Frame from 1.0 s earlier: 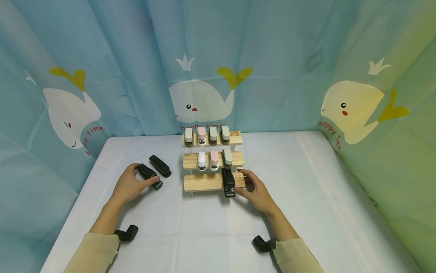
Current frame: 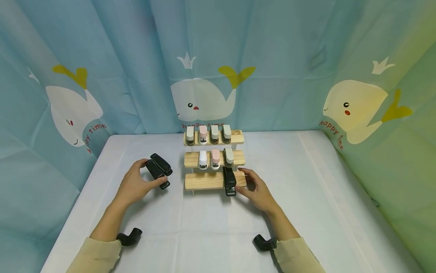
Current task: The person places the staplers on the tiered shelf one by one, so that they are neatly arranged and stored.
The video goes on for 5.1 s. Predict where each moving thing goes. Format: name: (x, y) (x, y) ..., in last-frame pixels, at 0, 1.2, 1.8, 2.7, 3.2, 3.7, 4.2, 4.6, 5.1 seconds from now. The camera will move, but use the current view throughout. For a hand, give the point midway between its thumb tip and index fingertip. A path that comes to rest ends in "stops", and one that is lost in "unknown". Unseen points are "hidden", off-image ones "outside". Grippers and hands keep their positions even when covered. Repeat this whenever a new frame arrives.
black stapler: (157, 173) (177, 179) (186, 183) (198, 188) (203, 189) (207, 189) (210, 189) stops
left hand: (164, 168) (187, 175) (197, 179) (209, 183) (214, 185) (219, 185) (221, 184) stops

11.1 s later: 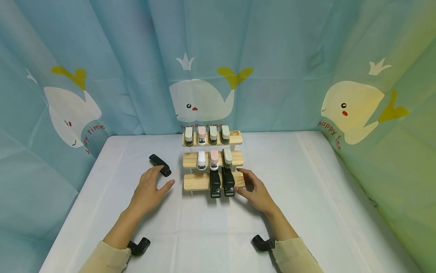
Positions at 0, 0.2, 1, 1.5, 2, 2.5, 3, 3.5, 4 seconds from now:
left hand: (177, 174) (173, 172) (170, 166) unknown

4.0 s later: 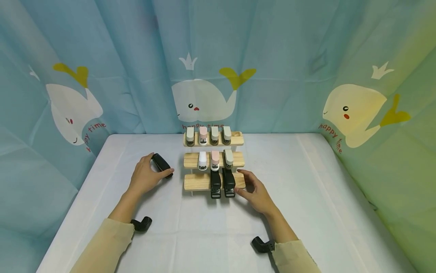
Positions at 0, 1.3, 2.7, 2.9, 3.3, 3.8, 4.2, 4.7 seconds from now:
black stapler: (162, 165) (173, 171) (186, 180) (190, 184) (195, 186) (197, 185) stops
left hand: (171, 160) (183, 169) (198, 180) (201, 183) (206, 185) (209, 184) stops

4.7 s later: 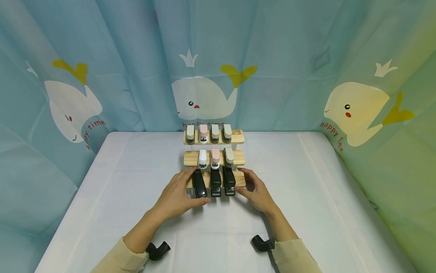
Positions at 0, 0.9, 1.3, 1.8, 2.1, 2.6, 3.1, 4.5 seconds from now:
left hand: (211, 183) (211, 183) (211, 183) (211, 182) (210, 182) (209, 182) (208, 182) (196, 174)
right hand: (244, 178) (244, 178) (244, 178) (244, 178) (244, 178) (244, 178) (245, 178) (252, 172)

